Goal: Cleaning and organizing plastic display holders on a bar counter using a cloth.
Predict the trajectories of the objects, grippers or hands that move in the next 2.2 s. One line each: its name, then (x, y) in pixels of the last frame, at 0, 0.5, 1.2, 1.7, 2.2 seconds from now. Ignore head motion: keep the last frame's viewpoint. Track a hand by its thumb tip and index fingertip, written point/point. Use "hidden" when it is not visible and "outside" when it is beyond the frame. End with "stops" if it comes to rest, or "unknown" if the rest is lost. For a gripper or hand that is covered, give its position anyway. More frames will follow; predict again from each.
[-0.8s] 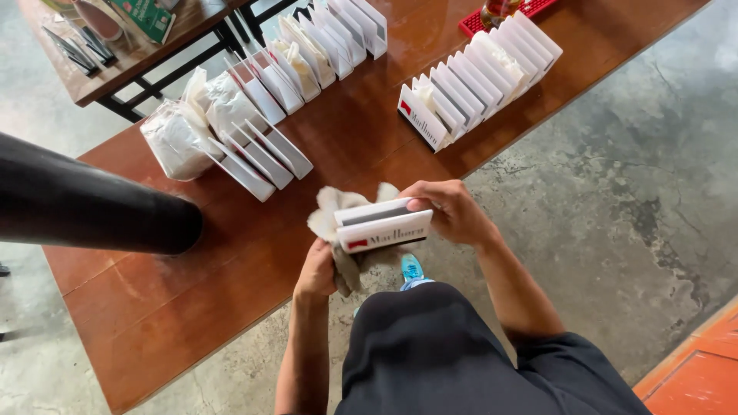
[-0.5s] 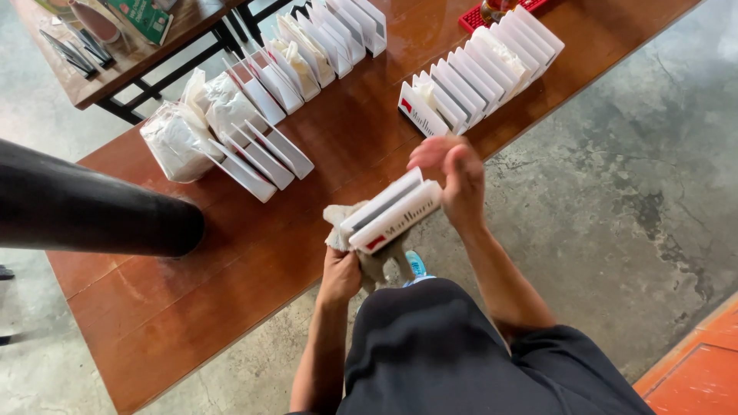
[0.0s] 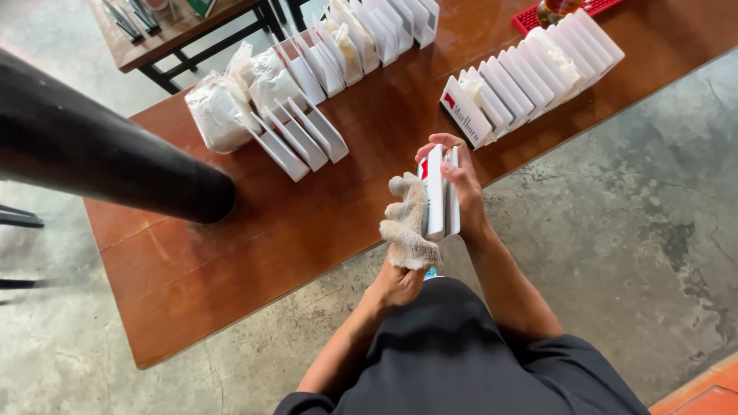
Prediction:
white Marlboro plastic holder: (441, 191) (410, 228) (411, 189) (403, 189) (399, 211)
beige cleaning cloth: (407, 224) (385, 199) (390, 198) (383, 204) (375, 196)
left hand: (426, 257)/(427, 235) (402, 217)/(416, 205) (388, 203)/(403, 183) (395, 222)/(399, 204) (372, 191)/(388, 178)
right hand: (443, 168)/(433, 139) (407, 218)/(407, 161) (409, 172)/(413, 130) (401, 168)/(394, 133) (394, 191)/(387, 152)

